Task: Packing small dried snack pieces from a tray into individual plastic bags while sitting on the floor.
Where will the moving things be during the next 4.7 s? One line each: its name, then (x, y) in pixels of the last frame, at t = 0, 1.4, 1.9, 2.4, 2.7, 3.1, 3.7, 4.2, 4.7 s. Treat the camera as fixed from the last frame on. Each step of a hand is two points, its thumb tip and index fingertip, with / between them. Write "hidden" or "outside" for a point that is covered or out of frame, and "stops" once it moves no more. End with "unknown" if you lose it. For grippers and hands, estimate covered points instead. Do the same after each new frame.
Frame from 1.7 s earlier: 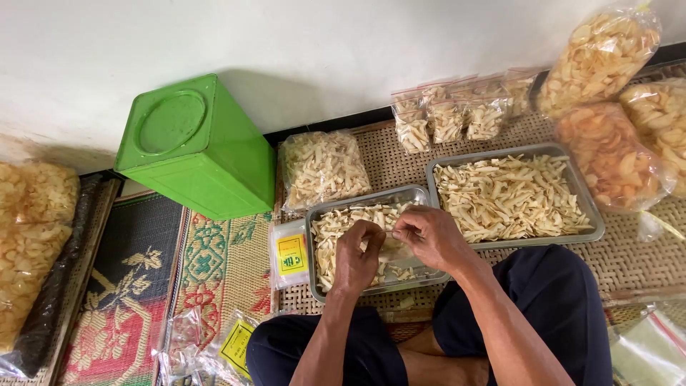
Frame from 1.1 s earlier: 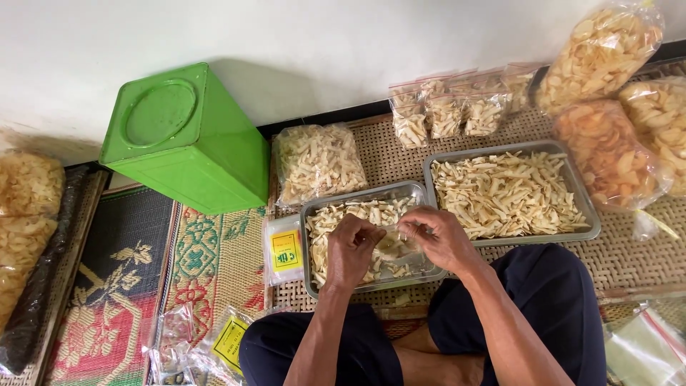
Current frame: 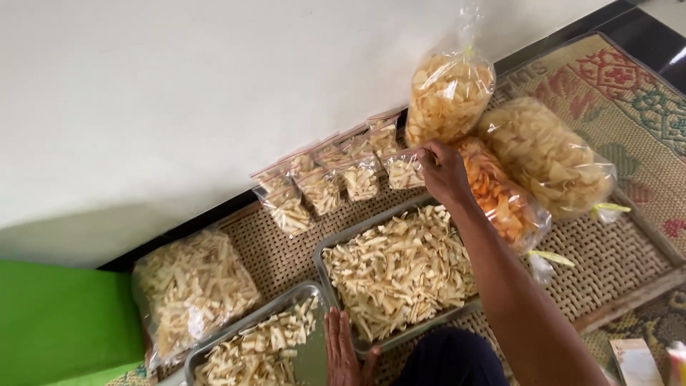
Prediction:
small filled zip bag of snacks: (405, 170) (419, 168) stops
small yellow-label pack of plastic bags: (201, 343) (201, 343) (201, 343) (201, 343) (201, 343) (212, 335) (162, 365) (148, 373) (158, 363)
larger yellow-label pack of zip bags: hidden hidden hidden hidden hidden hidden outside (242, 347) (198, 336)
left hand: (380, 345)/(347, 317) (383, 315)/(362, 287) (283, 334)/(272, 336) (257, 343)/(251, 341) (202, 343)/(188, 339) (224, 348)/(206, 331) (171, 360)/(168, 357) (151, 377)/outside (159, 370)/(154, 379)
right hand: (420, 151)/(418, 157) (406, 212)/(414, 189) (357, 275)/(355, 268) (228, 305)/(231, 299) (231, 312)/(229, 306) (248, 326)/(238, 323) (183, 325)/(195, 324) (257, 328)/(247, 308) (214, 326)/(208, 309)

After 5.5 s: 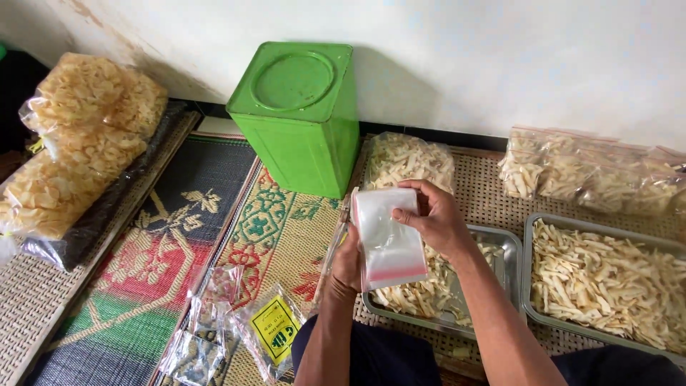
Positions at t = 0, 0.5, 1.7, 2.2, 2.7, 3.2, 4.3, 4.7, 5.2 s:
small yellow-label pack of plastic bags: (340, 234) (350, 260) stops
larger yellow-label pack of zip bags: (389, 236) (398, 227) (399, 241) (449, 235) (452, 242) (424, 262) (427, 244) (438, 268) (436, 268)
left hand: (346, 223)/(375, 221) (356, 218)/(394, 205) (357, 226)/(398, 222) (393, 234)/(391, 236) (392, 233)/(390, 230) (394, 235)/(392, 239) (434, 254)/(433, 257) (431, 262)/(435, 272) (434, 263)/(432, 260)
right hand: (392, 215)/(402, 185) (406, 215)/(412, 183) (434, 260)/(432, 262) (513, 233)/(503, 239) (514, 241)/(504, 247) (457, 251)/(454, 258) (430, 251)/(434, 253) (440, 247)/(435, 259) (438, 252)/(433, 265)

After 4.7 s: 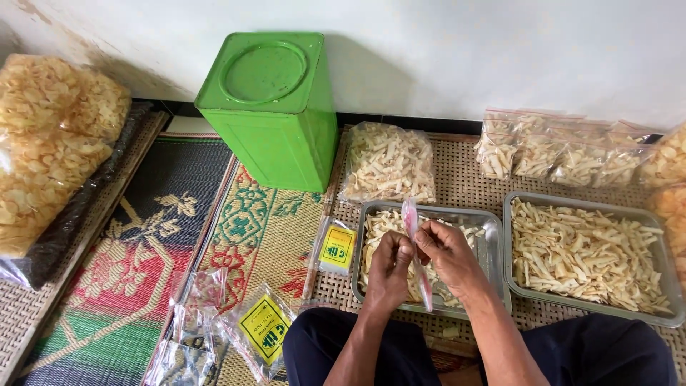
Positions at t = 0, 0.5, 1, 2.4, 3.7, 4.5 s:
larger yellow-label pack of zip bags: (416, 251) (414, 252) (399, 261) (398, 256) (380, 241) (360, 237)
left hand: (409, 246)/(414, 255) (412, 247)/(410, 244) (405, 252)/(404, 259) (385, 244)/(382, 256) (370, 241)/(368, 243) (358, 240)/(353, 243)
right hand: (418, 231)/(414, 243) (415, 236)/(412, 249) (409, 245)/(408, 257) (426, 237)/(430, 244) (407, 237)/(407, 241) (390, 231)/(389, 230)

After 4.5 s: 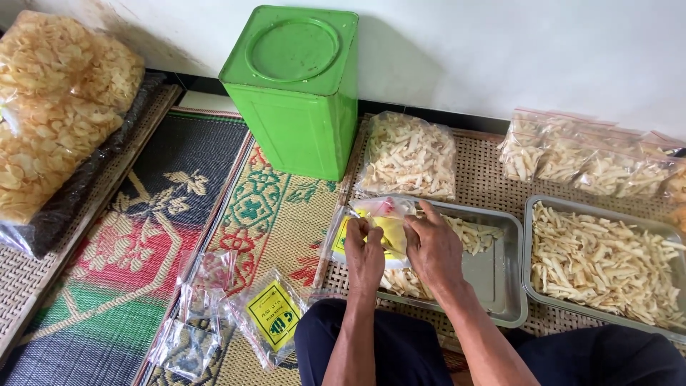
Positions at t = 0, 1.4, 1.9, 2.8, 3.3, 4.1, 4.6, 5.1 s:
larger yellow-label pack of zip bags: (384, 228) (355, 244) stops
single clear zip bag: hidden (431, 258) (462, 246) (482, 241) (479, 235) (475, 237) (472, 241) (457, 234)
left hand: (374, 230)/(369, 232) (418, 248)/(419, 244) (436, 248)/(439, 244) (434, 232)/(422, 242) (460, 250)/(461, 259) (458, 258)/(459, 248) (455, 253)/(455, 253) (430, 241)/(435, 243)
right hand: (408, 223)/(406, 222) (444, 229)/(448, 226) (481, 242)/(485, 239) (479, 253)/(487, 268) (471, 260)/(473, 269) (477, 256)/(475, 261) (477, 257)/(474, 259) (480, 234)/(479, 235)

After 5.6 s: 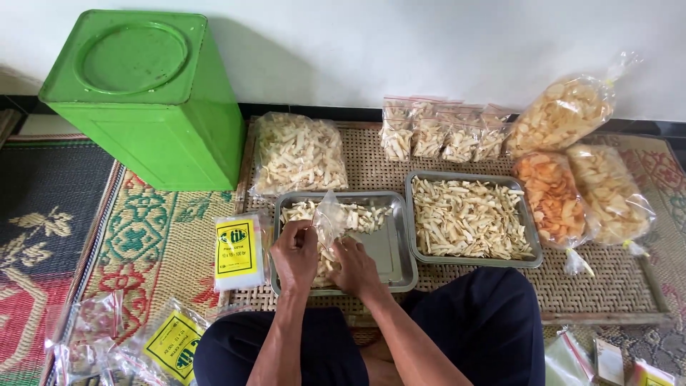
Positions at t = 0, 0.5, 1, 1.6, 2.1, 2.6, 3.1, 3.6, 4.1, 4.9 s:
single clear zip bag: (328, 220) (325, 219) (328, 220) (328, 225) (334, 228) (331, 228) (333, 227) (331, 223) (339, 223) (343, 229)
small bunch of dried snack sticks: hidden (352, 244) (367, 227) (340, 209) (338, 210) (333, 209) (345, 201) hidden hidden hidden
left hand: (307, 232)/(311, 226) (308, 231)/(311, 225) (313, 230)/(315, 226) (331, 236)/(332, 235) (327, 237)/(329, 234) (323, 232)/(324, 230) (317, 229)/(318, 228) (320, 231)/(320, 231) (331, 235)/(333, 233) (331, 234)/(331, 232)
right hand: (326, 272)/(334, 246) (357, 253)/(360, 258) (361, 223)/(363, 226) (340, 219)/(340, 217) (339, 217)/(339, 221) (336, 216)/(333, 220) (345, 208)/(343, 215) (347, 236)/(357, 252) (347, 228)/(355, 238) (345, 226)/(348, 230)

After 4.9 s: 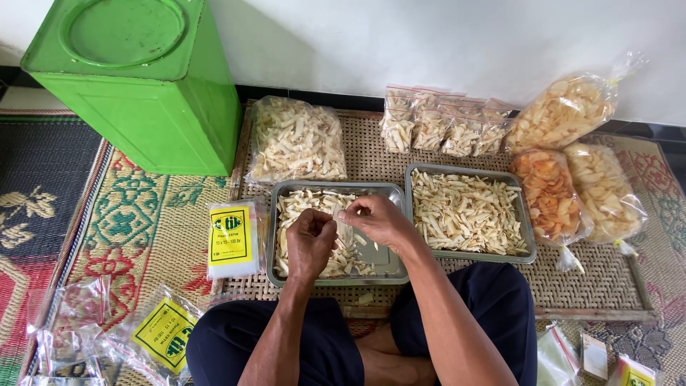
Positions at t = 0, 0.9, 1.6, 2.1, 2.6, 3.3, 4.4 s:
single clear zip bag: (343, 220) (351, 209) (343, 207) (344, 208) (337, 206) (337, 210) (313, 202)
small bunch of dried snack sticks: hidden hidden (398, 200) (376, 207) (341, 221) (341, 223) (312, 215)
left hand: (330, 225)/(331, 222) (319, 211)/(324, 213) (324, 217)/(321, 214) (325, 218)/(322, 214) (311, 212)/(323, 210) (309, 212)/(318, 210) (281, 207)/(287, 207)
right hand: (345, 217)/(347, 221) (362, 212)/(365, 218) (401, 204)/(404, 183) (373, 206)/(372, 195) (356, 215)/(358, 207) (363, 216)/(357, 214) (355, 252)/(351, 245)

